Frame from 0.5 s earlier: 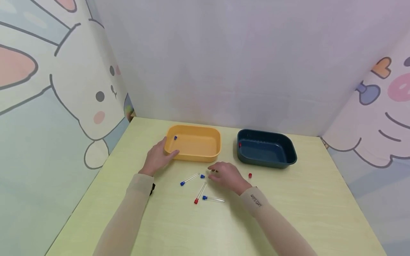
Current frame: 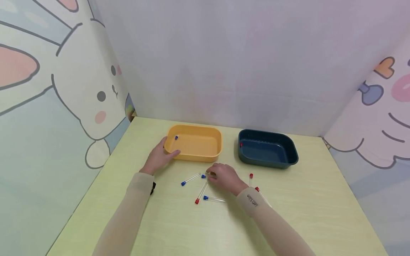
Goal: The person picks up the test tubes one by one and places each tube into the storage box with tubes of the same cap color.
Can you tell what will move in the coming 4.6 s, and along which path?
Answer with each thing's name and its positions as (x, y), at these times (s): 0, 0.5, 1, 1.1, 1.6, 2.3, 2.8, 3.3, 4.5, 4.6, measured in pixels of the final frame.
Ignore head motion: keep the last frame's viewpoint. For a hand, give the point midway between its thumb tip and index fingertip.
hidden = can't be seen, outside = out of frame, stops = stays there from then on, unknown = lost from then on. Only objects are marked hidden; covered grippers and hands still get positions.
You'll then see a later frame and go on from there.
blue-capped test tube: (208, 178) (210, 175) (211, 172) (211, 170) (210, 164) (206, 149) (201, 139) (196, 134) (191, 135) (190, 135)
right hand: (207, 178) (208, 178) (209, 174) (209, 173) (208, 167) (203, 152) (197, 142) (191, 135) (189, 131) (189, 130)

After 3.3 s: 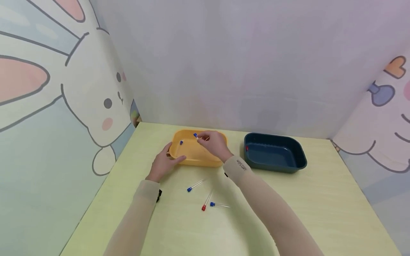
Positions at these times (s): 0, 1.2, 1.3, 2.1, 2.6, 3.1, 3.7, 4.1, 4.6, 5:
blue-capped test tube: (201, 139) (197, 140) (196, 140) (189, 144) (185, 145) (184, 146) (183, 147) stops
right hand: (197, 140) (194, 136) (194, 135) (188, 137) (185, 141) (184, 143) stops

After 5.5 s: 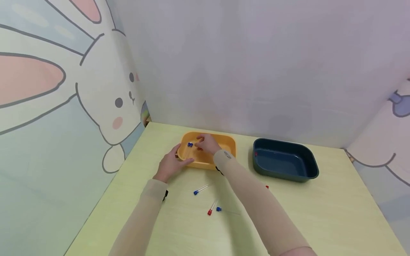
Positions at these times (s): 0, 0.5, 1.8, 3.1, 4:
right hand: (195, 143) (196, 140) (195, 160) (194, 182) (195, 193)

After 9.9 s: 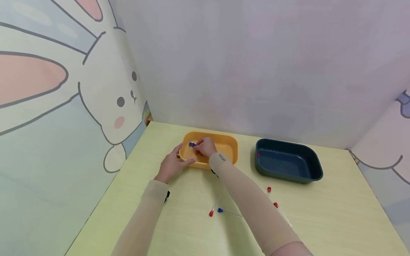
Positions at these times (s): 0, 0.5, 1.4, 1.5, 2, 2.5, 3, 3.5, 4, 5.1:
blue-capped test tube: (230, 213) (230, 213) (230, 213) (230, 213) (230, 213) (230, 213) (230, 213) (230, 213) (226, 211) (227, 197)
right hand: (193, 147) (195, 147) (202, 146) (202, 147) (209, 154) (215, 172) (221, 189) (220, 197) (220, 209) (222, 201)

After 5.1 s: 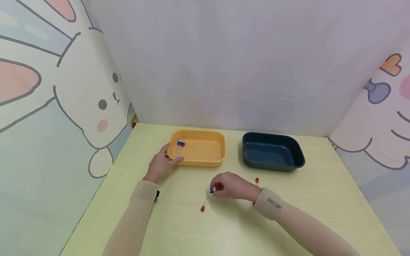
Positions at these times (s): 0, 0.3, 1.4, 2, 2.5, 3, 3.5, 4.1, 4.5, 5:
blue-capped test tube: (217, 191) (216, 184) (210, 160) (201, 145) (191, 143) (187, 147) (185, 150) stops
right hand: (212, 196) (212, 187) (204, 161) (195, 139) (189, 136) (186, 140) (185, 143) stops

